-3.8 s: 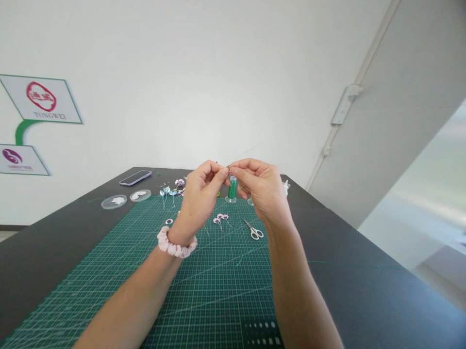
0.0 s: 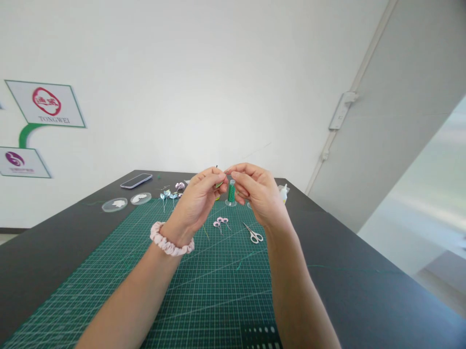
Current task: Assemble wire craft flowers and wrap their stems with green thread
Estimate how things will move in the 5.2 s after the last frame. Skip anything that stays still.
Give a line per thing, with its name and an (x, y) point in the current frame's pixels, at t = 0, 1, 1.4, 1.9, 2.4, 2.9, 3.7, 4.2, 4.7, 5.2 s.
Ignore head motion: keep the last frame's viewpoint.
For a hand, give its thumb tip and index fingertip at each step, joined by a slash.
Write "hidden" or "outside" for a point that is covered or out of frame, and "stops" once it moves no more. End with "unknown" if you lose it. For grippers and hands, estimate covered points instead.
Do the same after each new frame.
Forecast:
left hand: (227, 175)/(224, 186) (226, 175)/(227, 186) (224, 176)/(226, 187) (228, 180)/(229, 193) (228, 174)/(231, 188) (231, 176)/(228, 189) (224, 176)/(226, 188) (225, 176)/(226, 189) (225, 174)/(233, 190) (230, 176)/(227, 191)

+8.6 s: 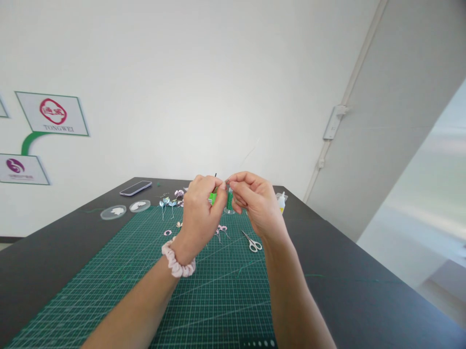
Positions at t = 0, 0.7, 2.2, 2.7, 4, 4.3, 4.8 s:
left hand: (223, 185)/(225, 197) (227, 186)/(227, 199) (226, 186)/(226, 201) (224, 187)/(225, 201) (227, 183)/(234, 205) (229, 186)/(228, 204) (230, 187)/(229, 201)

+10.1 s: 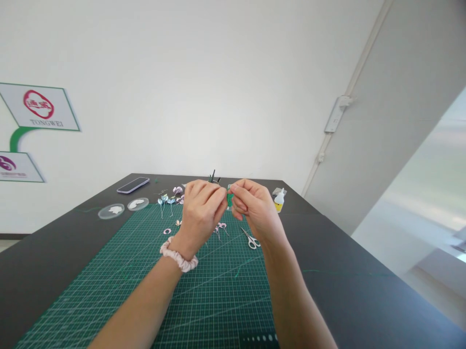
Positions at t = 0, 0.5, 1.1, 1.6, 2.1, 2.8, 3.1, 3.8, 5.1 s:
thin wire with green thread-wrapped leaf piece: (228, 190) (230, 192) (226, 195) (229, 204) (219, 216) (215, 226) stops
left hand: (225, 194)/(230, 200) (226, 194)/(230, 200) (226, 193)/(224, 206) (228, 201)/(226, 211) (220, 214)/(220, 222) (215, 224)/(216, 229) (213, 225)/(215, 229) stops
right hand: (228, 184)/(235, 195) (230, 186)/(235, 197) (227, 192)/(230, 202) (230, 200)/(232, 208) (221, 215)/(223, 220) (218, 225)/(219, 230) stops

